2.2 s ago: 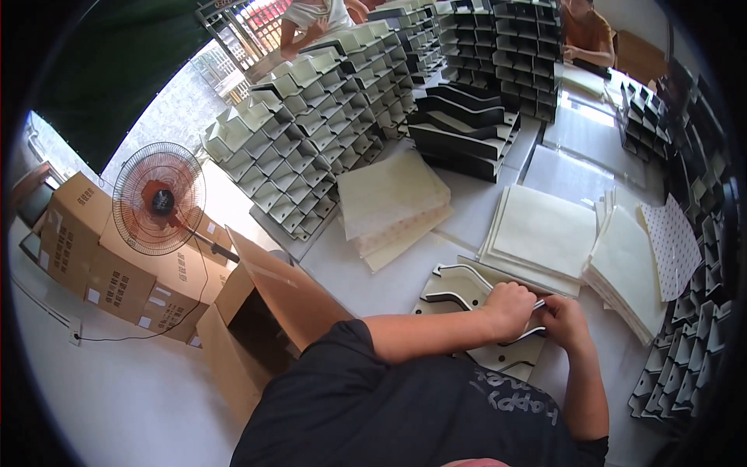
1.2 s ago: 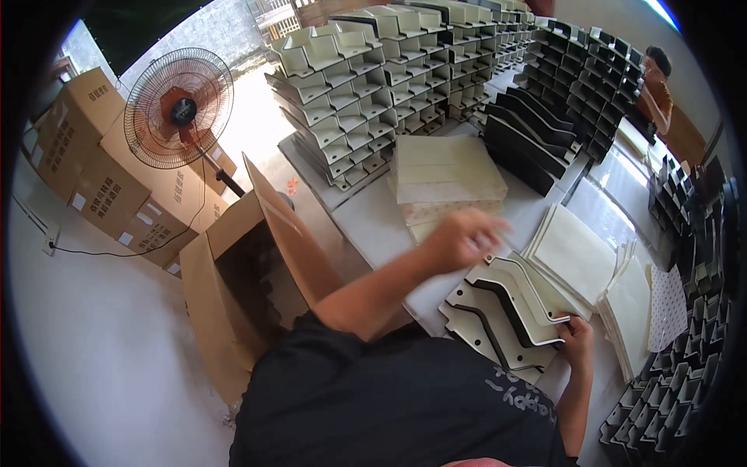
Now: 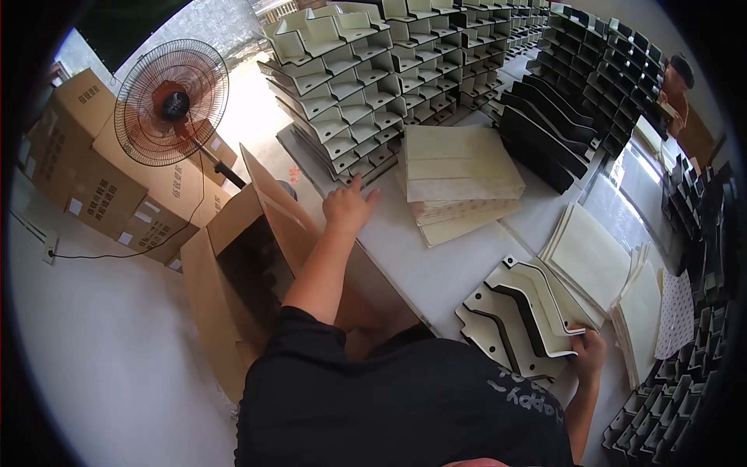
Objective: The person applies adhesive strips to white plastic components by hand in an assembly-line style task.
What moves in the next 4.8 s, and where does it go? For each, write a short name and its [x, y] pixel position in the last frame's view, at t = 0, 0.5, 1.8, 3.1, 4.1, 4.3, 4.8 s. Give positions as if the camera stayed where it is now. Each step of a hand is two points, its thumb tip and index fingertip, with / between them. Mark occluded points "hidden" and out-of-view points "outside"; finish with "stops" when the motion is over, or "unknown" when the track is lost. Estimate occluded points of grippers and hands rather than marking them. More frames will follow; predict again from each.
left hand: [374, 192]/[357, 172] [379, 171]/[351, 143] [354, 78]/[319, 44] [528, 276]/[507, 263] [512, 273]/[517, 263] [510, 270]/[514, 263] [500, 267]/[501, 257]

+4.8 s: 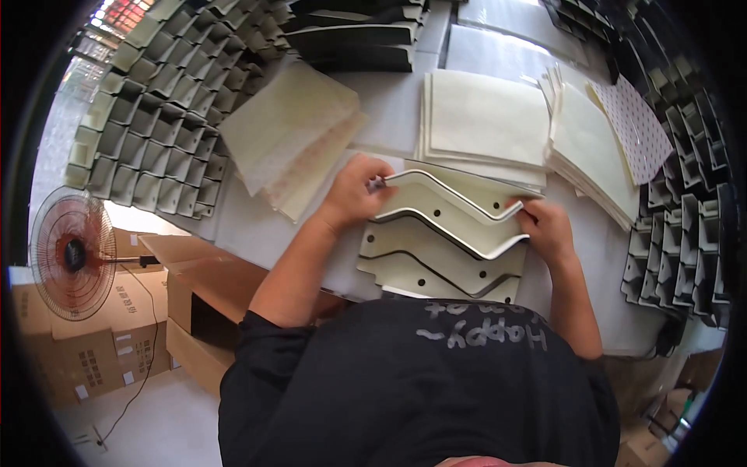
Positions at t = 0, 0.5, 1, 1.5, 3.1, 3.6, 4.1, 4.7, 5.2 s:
cream adhesive strip: hidden hidden [596, 103] [608, 156] [607, 82] [507, 185] [464, 206] [441, 248] [440, 237]
white backing sheet with red print: [634, 128] [634, 128] [634, 126] [589, 205] [209, 395] hidden hidden hidden hidden
left hand: [390, 190]/[384, 180] [388, 181]/[385, 178] [397, 177]/[399, 167] [529, 164]/[527, 92] [217, 372]/[211, 376] [197, 281]/[208, 265] [407, 208]/[394, 159] [378, 231]/[380, 214] [391, 226]/[381, 212]
right hand: [519, 213]/[514, 204] [525, 209]/[522, 201] [612, 130]/[618, 131] [651, 190]/[644, 185] [645, 49]/[592, 28] [524, 182]/[525, 146] [544, 217]/[549, 196] [490, 280]/[497, 276] [495, 271]/[502, 271]

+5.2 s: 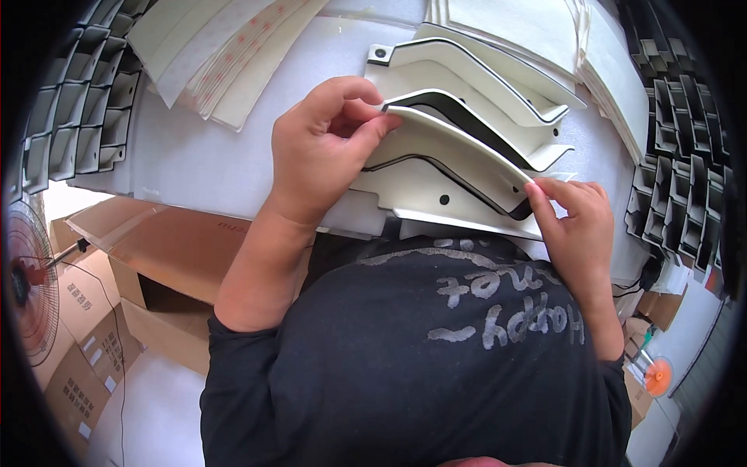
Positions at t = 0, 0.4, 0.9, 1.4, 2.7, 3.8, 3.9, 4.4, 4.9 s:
cream-lined plastic component with wavy dividers: [461, 134] [461, 134] [461, 134] [461, 134] [464, 146] [477, 144] [477, 143] [470, 143] [470, 136]
cream adhesive strip: [467, 138] [465, 134] [472, 136] [470, 133] [483, 141] [489, 147] [489, 146] [490, 150] [514, 173]
left hand: [391, 120]/[377, 99] [392, 119]/[363, 118] [393, 111]/[391, 83] [396, 100]/[396, 98] [441, 113]/[432, 100] [460, 131]/[486, 131] [459, 130]/[485, 131] [477, 152]/[489, 139] [500, 175]/[507, 163]
right hand: [533, 189]/[538, 188] [532, 186]/[537, 184] [537, 188]/[542, 184] [536, 180]/[543, 179] [529, 195]/[531, 178] [516, 202]/[525, 193] [513, 207]/[521, 197] [530, 194]/[536, 194] [531, 192]/[537, 184]

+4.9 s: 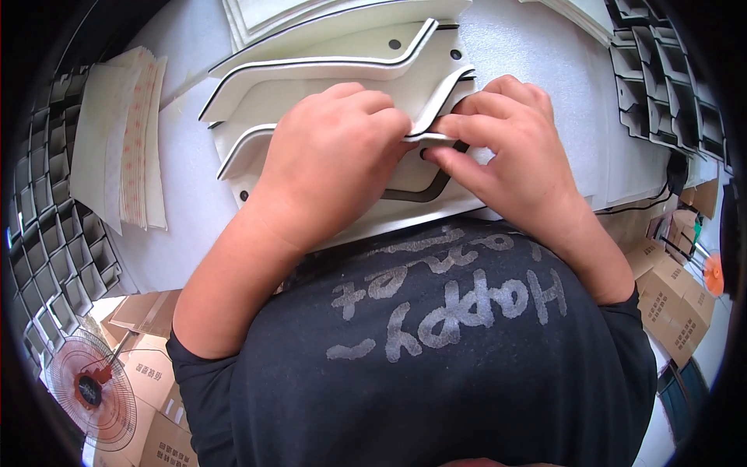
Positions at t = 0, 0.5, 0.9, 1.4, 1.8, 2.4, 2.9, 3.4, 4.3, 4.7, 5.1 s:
cream-lined plastic component with wavy dividers: [350, 119] [366, 118] [370, 111] [370, 109] [374, 106] [376, 105] [344, 129] [339, 136] [323, 104] outside hidden
cream adhesive strip: [411, 138] [416, 131] [417, 124] [430, 97] [434, 98] [431, 96] [315, 137] [324, 140] [309, 107] outside hidden
left hand: [394, 148]/[395, 131] [424, 141]/[397, 141] [435, 133]/[409, 121] [440, 113]/[421, 112] [441, 109]/[422, 117] [437, 114]/[419, 118] [419, 111]/[400, 114] [240, 165]/[232, 139] [189, 172]/[185, 177] [147, 130]/[145, 133] unknown
right hand: [443, 150]/[450, 135] [455, 118]/[460, 99] [472, 95]/[468, 84] [466, 94]/[467, 83] [472, 100]/[475, 91] [465, 95]/[469, 85] [449, 93]/[445, 76] [434, 90]/[428, 80] [671, 119]/[689, 102] [608, 330]/[612, 379] unknown

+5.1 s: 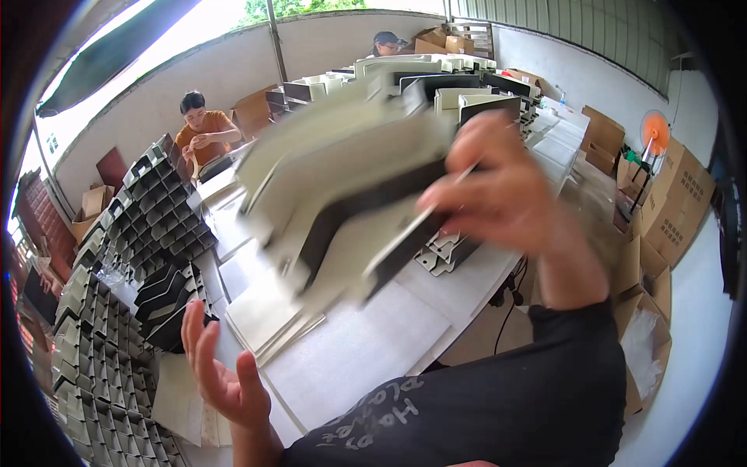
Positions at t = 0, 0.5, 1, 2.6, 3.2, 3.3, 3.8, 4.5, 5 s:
cream-lined plastic component with wavy dividers: [350, 193] [459, 77] [469, 61] [500, 50] [443, 82] [439, 81] [438, 86] [433, 82] [432, 85]
cream adhesive strip: [338, 177] [457, 63] [463, 46] [498, 38] [438, 66] [431, 66] stops
left hand: [243, 349]/[223, 324] [253, 384]/[253, 381] [326, 214]/[324, 204] [411, 68]/[397, 63] [392, 47]/[382, 68] [391, 43]/[387, 66] [403, 28]/[404, 55] [279, 246]/[276, 238] [271, 279]/[280, 281]
right hand: [448, 228]/[431, 200] [523, 102]/[511, 73] [525, 97]/[521, 70] [555, 96]/[551, 69] [503, 95]/[491, 72] [493, 96]/[482, 72] [491, 90]/[480, 77] [493, 75]/[485, 70] [491, 86]/[485, 77]

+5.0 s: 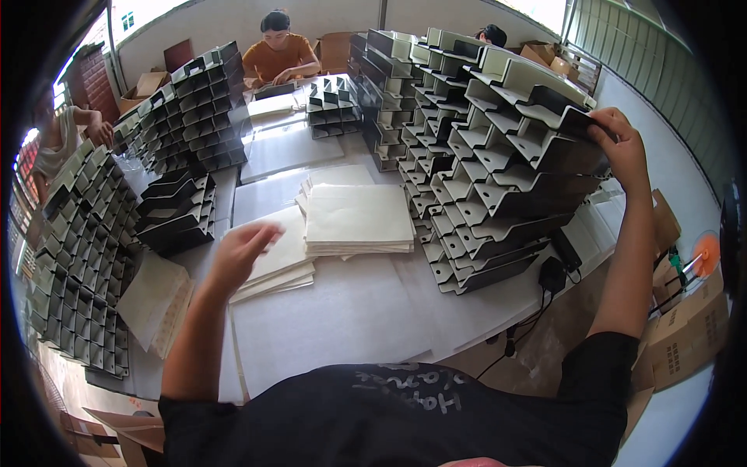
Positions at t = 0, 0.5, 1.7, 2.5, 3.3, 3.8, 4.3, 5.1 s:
cream-lined plastic component with wavy dividers: [531, 93] [544, 94] [544, 106] [544, 106] [550, 101] [554, 99] [447, 72] [447, 72]
black plastic component with wavy dividers: [175, 212] [175, 212] [175, 212] [175, 212] [175, 212] [175, 212] [175, 212] [155, 222]
left hand: [272, 226]/[283, 229] [458, 52]/[464, 39] [368, 151]/[386, 107] [259, 357]/[250, 341] [267, 363]/[258, 345] [266, 363]/[256, 345] [208, 300]/[202, 283] [179, 260]/[179, 256]
right hand: [592, 127]/[589, 115] [599, 134]/[595, 120] [644, 169]/[628, 121] [383, 432]/outside [611, 128]/[605, 120] [614, 131]/[595, 97] [410, 308]/[400, 287] [359, 343]/[354, 340]

